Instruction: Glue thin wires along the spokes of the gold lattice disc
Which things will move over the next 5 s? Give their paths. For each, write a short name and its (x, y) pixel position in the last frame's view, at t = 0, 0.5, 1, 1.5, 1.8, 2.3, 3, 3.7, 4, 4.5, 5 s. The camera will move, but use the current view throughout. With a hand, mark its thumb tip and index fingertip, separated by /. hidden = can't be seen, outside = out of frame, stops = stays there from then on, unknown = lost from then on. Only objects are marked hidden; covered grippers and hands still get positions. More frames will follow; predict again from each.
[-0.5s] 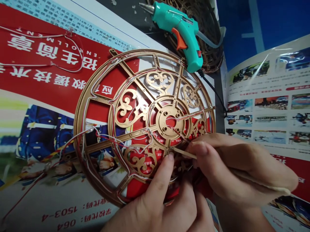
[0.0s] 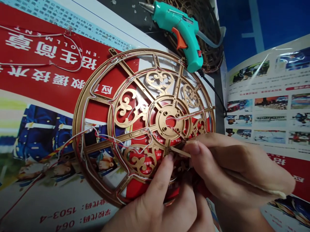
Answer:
thin wooden stick: (228, 172) (227, 171) (234, 165) (229, 162) (226, 158) (209, 158) (189, 145) (187, 147) (185, 147) (184, 146) (182, 146)
left hand: (190, 206)/(200, 191) (185, 214)/(198, 197) (185, 210)/(195, 195) (186, 207)/(194, 194) (182, 219)/(196, 201) (192, 230)/(196, 201) (196, 228)/(197, 200) outside/(201, 204) outside/(200, 205) outside/(198, 206) outside/(201, 203)
right hand: (185, 149)/(193, 168) (182, 147)/(198, 171) (190, 143)/(212, 167) (188, 145)/(205, 159) (212, 162)/(213, 165) (223, 158)/(207, 156) (213, 145)/(201, 149) (196, 148)/(210, 162) (197, 148)/(207, 162) (200, 150)/(207, 162) (202, 151)/(204, 162)

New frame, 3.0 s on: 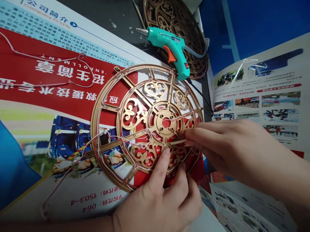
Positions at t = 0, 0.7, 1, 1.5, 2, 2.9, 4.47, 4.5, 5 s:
thin wooden stick: (183, 142) (182, 143) (180, 143) (179, 143) (177, 143) (171, 143) (177, 142) (176, 143) (180, 165)
left hand: (191, 207)/(192, 187) (194, 214)/(195, 190) (193, 214)/(194, 191) (192, 211)/(193, 192) (196, 212)/(195, 189) (194, 214)/(194, 194) (194, 211)/(196, 193) (194, 212)/(197, 193) (199, 207)/(200, 195)
right hand: (201, 140)/(192, 144) (188, 143)/(200, 154) (190, 143)/(198, 154) (192, 145)/(198, 154) (193, 145)/(195, 154) (186, 148)/(191, 158) (193, 147)/(184, 150) (192, 147)/(183, 148) (178, 157)/(157, 151)

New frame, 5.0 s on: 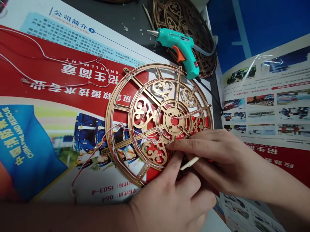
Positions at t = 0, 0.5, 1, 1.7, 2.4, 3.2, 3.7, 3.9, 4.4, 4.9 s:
thin wooden stick: (192, 162) (192, 162) (195, 165) (201, 160) (198, 160) (190, 163) (192, 161) (190, 163) (202, 156) (199, 147)
left hand: (211, 204)/(211, 193) (210, 208)/(215, 196) (208, 208)/(214, 196) (208, 210)/(214, 197) (208, 208)/(214, 196) (210, 205)/(211, 192) (207, 201)/(210, 192) (209, 200)/(208, 188) (208, 200)/(211, 191) (207, 211)/(213, 208)
right hand: (189, 153)/(168, 147) (191, 155)/(172, 144) (191, 157)/(175, 148) (194, 153)/(182, 150) (195, 151)/(181, 148) (186, 155)/(177, 144) (188, 152)/(177, 146) (185, 152)/(176, 144) (191, 147)/(179, 144) unknown

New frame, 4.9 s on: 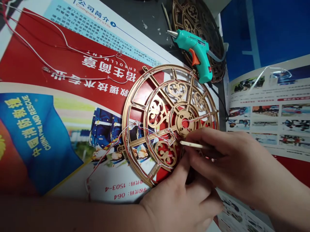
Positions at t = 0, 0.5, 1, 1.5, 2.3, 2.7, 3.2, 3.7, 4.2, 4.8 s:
thin wooden stick: (207, 150) (204, 144) (193, 144) (194, 145) (191, 144) (189, 144) (187, 144) (215, 139) (195, 142) (189, 140)
left hand: (210, 213)/(214, 210) (211, 214)/(211, 195) (212, 210)/(211, 190) (214, 212)/(219, 190) (213, 214)/(215, 194) (215, 218)/(211, 198) (215, 217)/(210, 196) (209, 212)/(210, 193) (211, 219)/(217, 204) (209, 222)/(215, 204)

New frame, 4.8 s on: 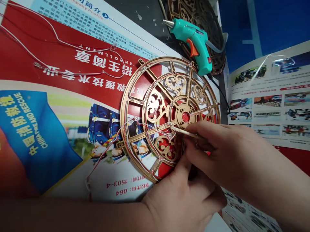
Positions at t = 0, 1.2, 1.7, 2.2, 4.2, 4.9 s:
thin wooden stick: (190, 134) (247, 116) (283, 104) hidden (236, 128) (239, 119)
left hand: (213, 214)/(219, 197) (217, 206)/(214, 185) (209, 207)/(208, 189) (209, 210)/(208, 191) (212, 210)/(215, 189) (210, 209)/(212, 186)
right hand: (188, 138)/(186, 139) (229, 122)/(226, 121) (257, 109)/(253, 112) unknown

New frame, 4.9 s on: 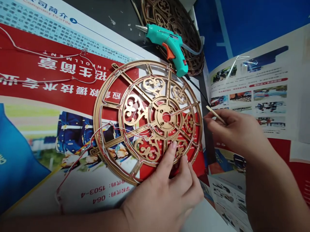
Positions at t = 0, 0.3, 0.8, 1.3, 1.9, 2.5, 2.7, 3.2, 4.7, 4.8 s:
thin wooden stick: (217, 116) (216, 117) (186, 133) (165, 137) (200, 123) (222, 117) (203, 133) (181, 133) (212, 120) (228, 109)
left hand: (194, 205)/(197, 182) (192, 204)/(196, 182) (193, 204)/(199, 182) (191, 208)/(205, 184) (191, 205)/(198, 182) (187, 208)/(194, 181) (186, 209)/(193, 181) (183, 209)/(195, 181) (174, 203)/(189, 182) (177, 205)/(189, 182)
right hand: (209, 122)/(206, 120) (208, 123)/(204, 121) (178, 138)/(175, 142) (176, 140)/(178, 149) (194, 130)/(193, 132) (209, 123)/(209, 126) (187, 145)/(196, 147) (168, 148)/(182, 150) (211, 120)/(214, 121) (228, 120)/(231, 116)

